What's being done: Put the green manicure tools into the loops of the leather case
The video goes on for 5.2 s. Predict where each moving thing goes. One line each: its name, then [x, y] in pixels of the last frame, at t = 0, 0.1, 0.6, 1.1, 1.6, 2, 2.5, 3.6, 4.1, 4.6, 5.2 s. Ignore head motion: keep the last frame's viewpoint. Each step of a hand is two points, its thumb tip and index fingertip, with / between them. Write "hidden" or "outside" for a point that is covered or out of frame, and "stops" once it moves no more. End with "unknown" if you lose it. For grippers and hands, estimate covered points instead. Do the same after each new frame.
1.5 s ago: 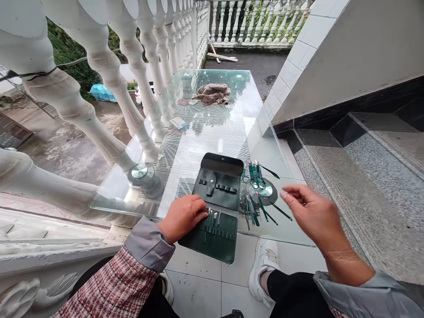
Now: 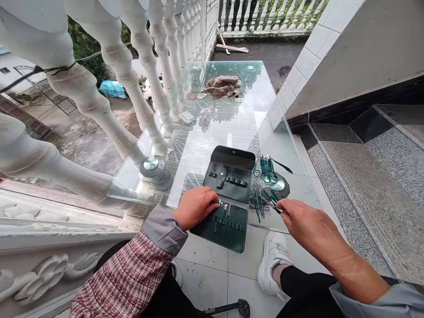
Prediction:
green-handled nail file: [272, 204] [273, 206] [275, 206] [275, 219] [288, 215] [240, 201] [224, 201] [234, 209] [232, 210] [231, 210] [229, 212]
left hand: [217, 205]/[213, 205] [217, 205]/[213, 205] [216, 204]/[214, 205] [211, 190]/[210, 193] [212, 191]/[211, 194] [232, 211]/[232, 208] [227, 207]/[223, 214] [213, 199]/[211, 201] stops
right hand: [288, 214]/[279, 211] [289, 214]/[279, 211] [279, 215]/[278, 215] [287, 232]/[289, 240] [282, 225]/[282, 228] [238, 206]/[238, 219] [244, 194]/[242, 195] [239, 204]/[244, 211] [236, 208]/[242, 215] [236, 212]/[242, 218] [233, 210]/[241, 217]

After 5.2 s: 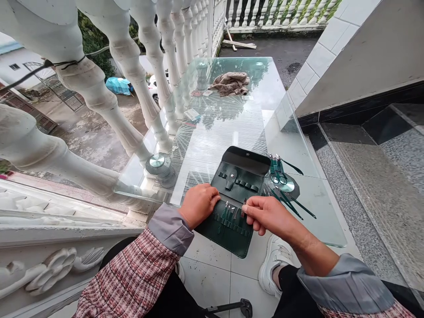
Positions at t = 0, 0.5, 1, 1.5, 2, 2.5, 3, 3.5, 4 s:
dark green leather case: [234, 201] [234, 199] [235, 200] [236, 199] [235, 195] [235, 196] [232, 192] stops
green-handled nail file: [242, 213] [245, 212] [254, 206] [252, 205] [253, 201] [251, 202] [250, 201] [237, 202] [230, 204]
left hand: [219, 197]/[217, 200] [218, 196]/[216, 198] [236, 257]/[216, 240] [237, 248]/[226, 246] [238, 235]/[227, 232] [232, 210]/[226, 212] [224, 200]/[221, 201] [212, 189]/[210, 194] [222, 198]/[216, 202]
right hand: [241, 210]/[249, 218] [244, 206]/[252, 215] [253, 198]/[258, 208] [250, 200]/[256, 211] [251, 198]/[255, 209] [248, 198]/[253, 209] [248, 194]/[252, 204] [238, 195]/[239, 205] [233, 194]/[237, 206]

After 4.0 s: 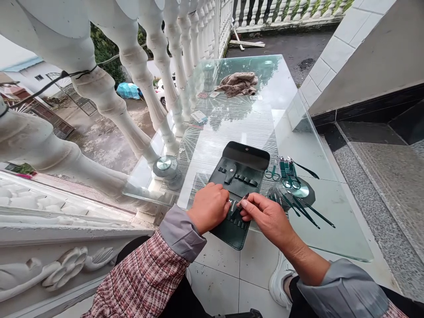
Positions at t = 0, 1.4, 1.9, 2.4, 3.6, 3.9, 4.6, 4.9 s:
green-handled nail file: [237, 208] [237, 209] [230, 207] [228, 209] [223, 215] stops
left hand: [229, 203]/[223, 206] [212, 179]/[211, 180] [209, 195]/[209, 193] [210, 196]/[212, 196] [213, 195]/[215, 197] stops
right hand: [241, 199]/[245, 211] [241, 200]/[243, 211] [232, 197]/[235, 207] [230, 202]/[235, 213] [228, 205]/[230, 212] [235, 208]/[231, 212] [218, 235]/[226, 247] [231, 226]/[231, 228]

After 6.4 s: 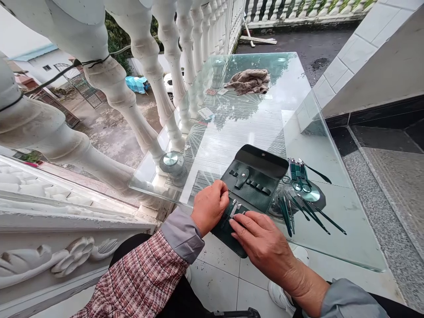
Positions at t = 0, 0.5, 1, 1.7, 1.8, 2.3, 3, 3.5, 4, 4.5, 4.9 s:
thin green manicure pick: hidden hidden hidden [240, 206] [244, 207] [243, 217] [238, 223] [239, 224] [240, 218] stops
left hand: [225, 192]/[226, 194] [230, 199]/[229, 200] [227, 200]/[227, 200] [231, 203]/[231, 206] [240, 208]/[238, 211] [236, 218]/[232, 219] [224, 223]/[221, 217] [224, 225]/[222, 217] [229, 224]/[222, 217] [230, 219]/[223, 214] [231, 220]/[223, 214]
right hand: [236, 233]/[229, 224] [242, 233]/[231, 226] [238, 236]/[226, 228] [251, 216]/[248, 200] [250, 215]/[247, 204] [254, 219]/[250, 218] [247, 230]/[241, 228] [248, 227]/[243, 225] [249, 220]/[244, 217] stops

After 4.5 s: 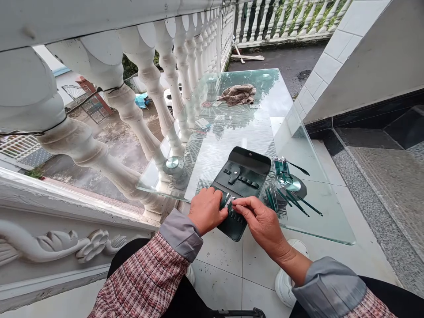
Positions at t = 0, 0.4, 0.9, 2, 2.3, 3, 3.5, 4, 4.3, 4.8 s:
thin green manicure pick: [233, 207] [234, 206] [246, 208] [244, 207] [244, 208] [242, 211] [242, 209] [247, 205] stops
left hand: [225, 208]/[219, 205] [226, 208]/[219, 205] [219, 208]/[214, 201] [238, 242]/[233, 244] [239, 242]/[233, 246] [241, 243]/[234, 246] [245, 241]/[238, 244] [250, 238]/[247, 237] [258, 241]/[254, 241] [270, 256]/[263, 250]
right hand: [239, 205]/[236, 205] [240, 205]/[236, 204] [256, 195]/[254, 200] [246, 194]/[247, 192] [246, 194]/[247, 193] [250, 200]/[242, 199] [254, 200]/[244, 196] [317, 182]/[316, 183] [300, 195]/[301, 199] [303, 195]/[300, 199]

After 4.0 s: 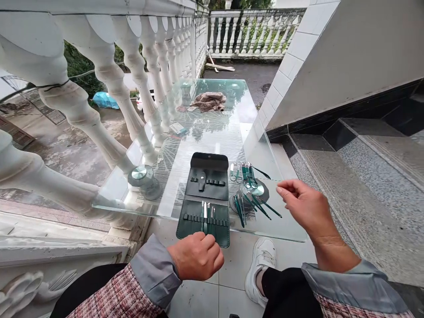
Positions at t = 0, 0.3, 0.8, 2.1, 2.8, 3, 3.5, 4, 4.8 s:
slim green manicure tool with silver tip: hidden [258, 205] [254, 201] [248, 199] [226, 204] [226, 205] [226, 212] [227, 210] [228, 216]
left hand: [217, 254]/[215, 255] [224, 257]/[221, 257] [236, 272]/[230, 267] [228, 267]/[224, 261] [225, 260]/[227, 253] stops
right hand: [275, 190]/[274, 190] [262, 202]/[263, 205] [265, 201]/[263, 205] [247, 192]/[251, 194] [225, 203]/[227, 204] [226, 205]/[228, 206] [227, 215]/[230, 217] [236, 200]/[228, 200] [239, 203]/[234, 209]

